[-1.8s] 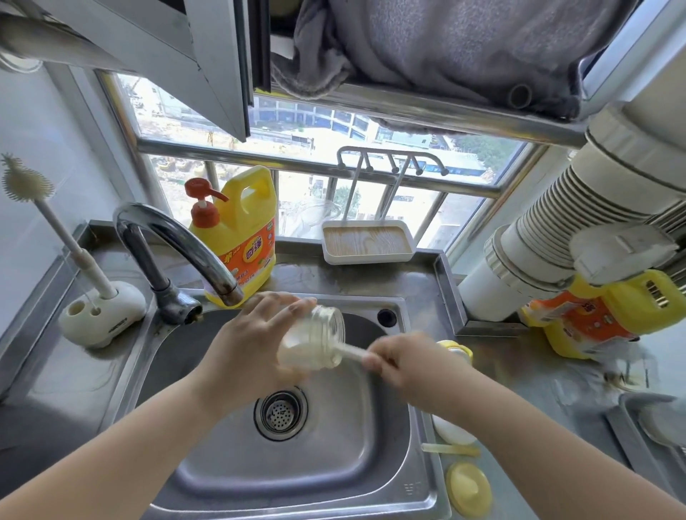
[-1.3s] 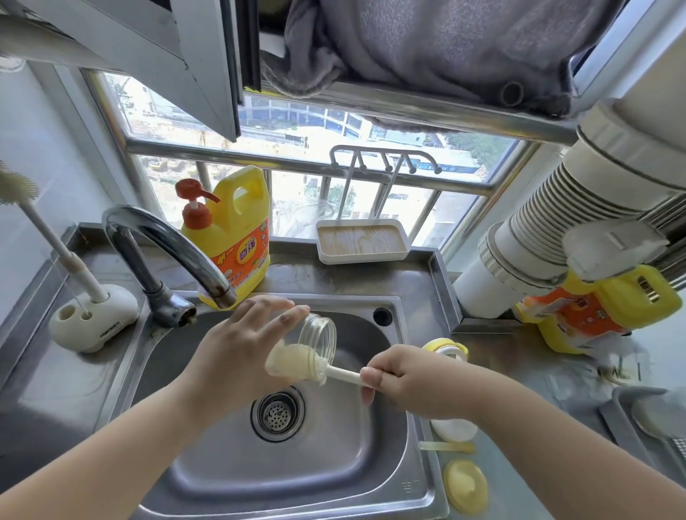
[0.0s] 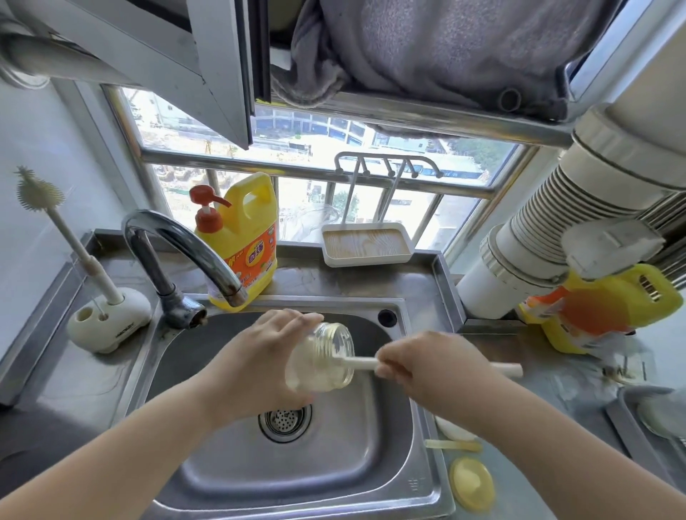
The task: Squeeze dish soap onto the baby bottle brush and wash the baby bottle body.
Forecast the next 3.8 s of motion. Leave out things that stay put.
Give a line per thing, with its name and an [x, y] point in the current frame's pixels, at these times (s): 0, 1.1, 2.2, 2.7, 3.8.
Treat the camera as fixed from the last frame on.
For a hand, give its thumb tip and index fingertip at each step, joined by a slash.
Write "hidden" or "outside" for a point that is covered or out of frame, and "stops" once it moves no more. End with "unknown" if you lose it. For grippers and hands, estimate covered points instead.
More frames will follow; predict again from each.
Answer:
clear baby bottle body: [315, 357] [317, 343] [309, 338] [320, 334] [317, 353]
white long-handled bottle brush: [367, 363] [366, 379] [373, 350] [367, 358] [373, 335]
left hand: [319, 397]/[324, 316] [314, 381]/[320, 311] [308, 370]/[311, 299] [327, 365]/[320, 289] [325, 387]/[319, 314]
right hand: [370, 362]/[378, 367] [376, 370]/[376, 396] [384, 351]/[393, 359] [373, 355]/[369, 385] [397, 361]/[397, 352]

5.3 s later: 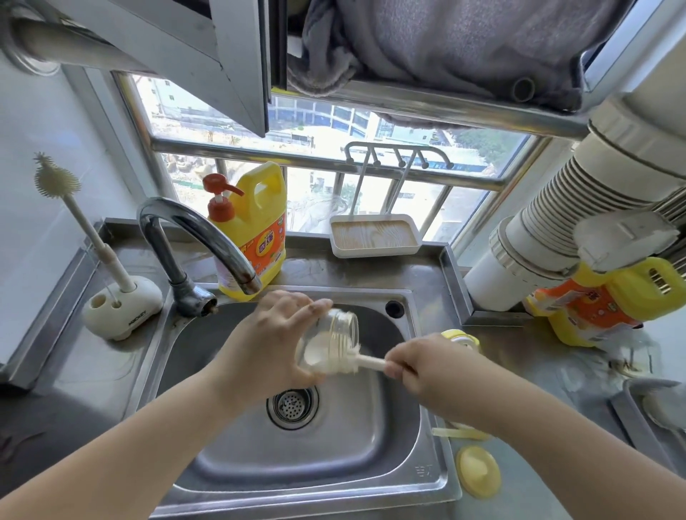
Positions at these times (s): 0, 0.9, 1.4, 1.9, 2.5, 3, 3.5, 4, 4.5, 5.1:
clear baby bottle body: [323, 341] [349, 353] [341, 350] [337, 348] [344, 345] [340, 344] [343, 345] [349, 341] [343, 331] [325, 327]
white long-handled bottle brush: [374, 363] [401, 338] [393, 352] [394, 360] [389, 343] [392, 337] [398, 365] [401, 364] [392, 334] [373, 333]
left hand: [327, 392]/[325, 315] [353, 400]/[371, 312] [345, 391]/[358, 311] [342, 387]/[353, 308] [350, 391]/[357, 302] [345, 388]/[351, 300] [346, 384]/[356, 305] [356, 377]/[362, 297] [350, 371]/[352, 290] [331, 366]/[334, 287]
right hand: [388, 357]/[387, 369] [424, 358]/[422, 350] [397, 355]/[413, 361] [402, 353]/[402, 364] [398, 340]/[403, 351] [400, 329]/[403, 329] [406, 355]/[418, 376] [408, 352]/[423, 372] [399, 327]/[406, 336] [377, 325]/[386, 341]

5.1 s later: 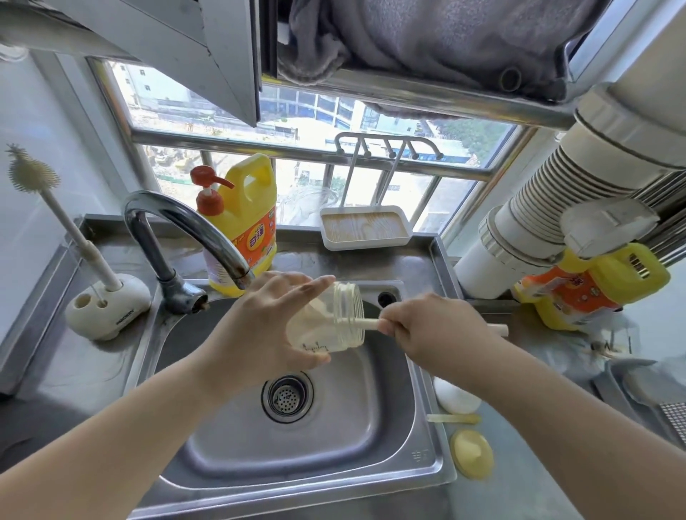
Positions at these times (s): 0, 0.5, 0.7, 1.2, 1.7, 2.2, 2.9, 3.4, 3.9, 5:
clear baby bottle body: [323, 319] [325, 320] [319, 327] [320, 330] [320, 325] [341, 328] [345, 329] [335, 330] [331, 344] [309, 343]
white long-handled bottle brush: [370, 324] [379, 324] [402, 318] [377, 355] [387, 341] [378, 324] [402, 311] [397, 319] [394, 327] [395, 347]
left hand: [330, 358]/[329, 279] [333, 359]/[331, 279] [329, 364]/[325, 285] [329, 369]/[331, 290] [328, 361]/[328, 285] [351, 354]/[343, 276] [353, 381]/[357, 288] [343, 378]/[347, 286] [335, 388]/[334, 301] [310, 372]/[305, 313]
right hand: [374, 316]/[382, 331] [388, 316]/[395, 325] [413, 302]/[429, 318] [381, 343]/[399, 381] [397, 328]/[423, 363] [386, 317]/[399, 342] [417, 316]/[439, 327] [408, 320]/[430, 324] [400, 315]/[420, 330] [410, 344]/[418, 359]

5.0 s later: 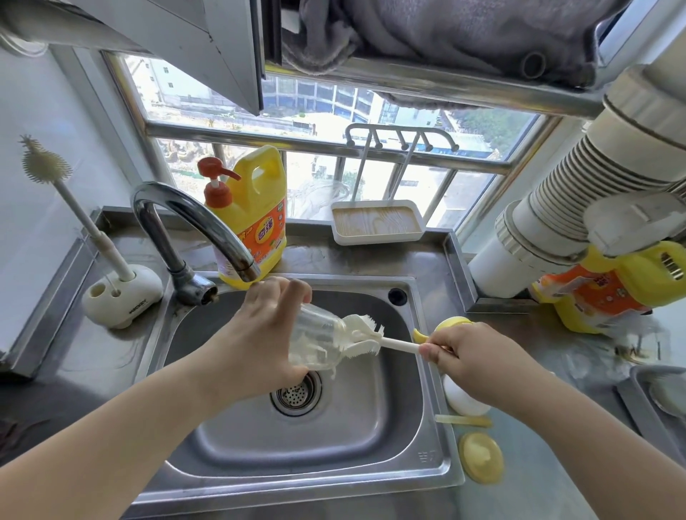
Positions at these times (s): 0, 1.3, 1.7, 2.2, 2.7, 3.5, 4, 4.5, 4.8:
clear baby bottle body: [312, 338] [308, 339] [307, 329] [305, 323] [314, 326] [333, 332] [326, 333] [332, 333] [324, 334]
white long-handled bottle brush: [402, 345] [359, 360] [373, 308] [375, 299] [363, 343] [386, 338] [379, 313] [374, 327] [399, 317]
left hand: [313, 367]/[308, 307] [298, 381]/[308, 301] [302, 372]/[310, 292] [301, 366]/[309, 286] [335, 356]/[322, 291] [337, 374]/[331, 297] [331, 374]/[322, 298] [334, 370]/[326, 292] [329, 374]/[319, 300]
right hand: [417, 342]/[426, 358] [366, 338]/[382, 366] [383, 298]/[404, 313] [390, 299]/[415, 310] [366, 333]/[381, 373] [390, 332]/[415, 348] [387, 314]/[408, 327] [381, 320]/[400, 334] [410, 316]/[435, 324]

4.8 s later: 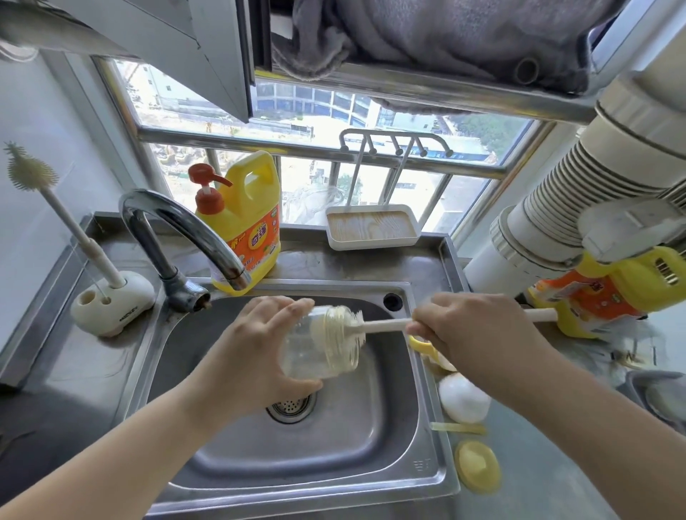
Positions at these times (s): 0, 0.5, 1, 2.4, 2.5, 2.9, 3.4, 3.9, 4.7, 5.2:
clear baby bottle body: [316, 343] [296, 343] [316, 343] [314, 348] [309, 349] [303, 341] [304, 337] [318, 341] [313, 350] [307, 337]
white long-handled bottle brush: [392, 325] [391, 348] [361, 354] [357, 383] [369, 381] [380, 371] [391, 338] [378, 361] [391, 378] [385, 372]
left hand: [321, 385]/[311, 308] [303, 385]/[294, 307] [321, 362]/[316, 301] [305, 389]/[316, 311] [298, 395]/[313, 315] [304, 381]/[306, 302] [304, 382]/[306, 297] [329, 360]/[316, 284] [307, 393]/[320, 315] [305, 385]/[312, 296]
right hand: [403, 324]/[428, 332] [399, 338]/[420, 352] [361, 346]/[376, 383] [363, 377]/[369, 404] [379, 373]/[384, 401] [397, 370]/[401, 381] [416, 341]/[412, 345] [386, 363]/[383, 382] [402, 377]/[407, 400] [397, 371]/[399, 397]

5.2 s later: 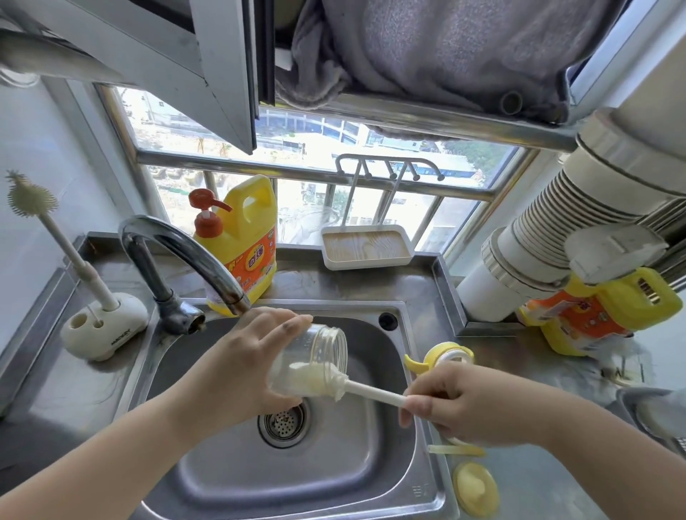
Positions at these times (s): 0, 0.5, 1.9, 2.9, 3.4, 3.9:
clear baby bottle body: [305, 361] [321, 369] [321, 365] [331, 374] [336, 376] [307, 363]
white long-handled bottle brush: [385, 397] [372, 393] [407, 341] [393, 389] [391, 390] [406, 372]
left hand: [304, 411]/[310, 319] [319, 407]/[329, 310] [321, 412]/[322, 325] [328, 425]/[340, 324] [334, 428]/[344, 332] [317, 407]/[309, 331]
right hand: [397, 396]/[399, 422] [375, 397]/[375, 417] [456, 361]/[440, 346] [403, 386]/[409, 393] [399, 379]/[412, 391] [422, 373]/[433, 384]

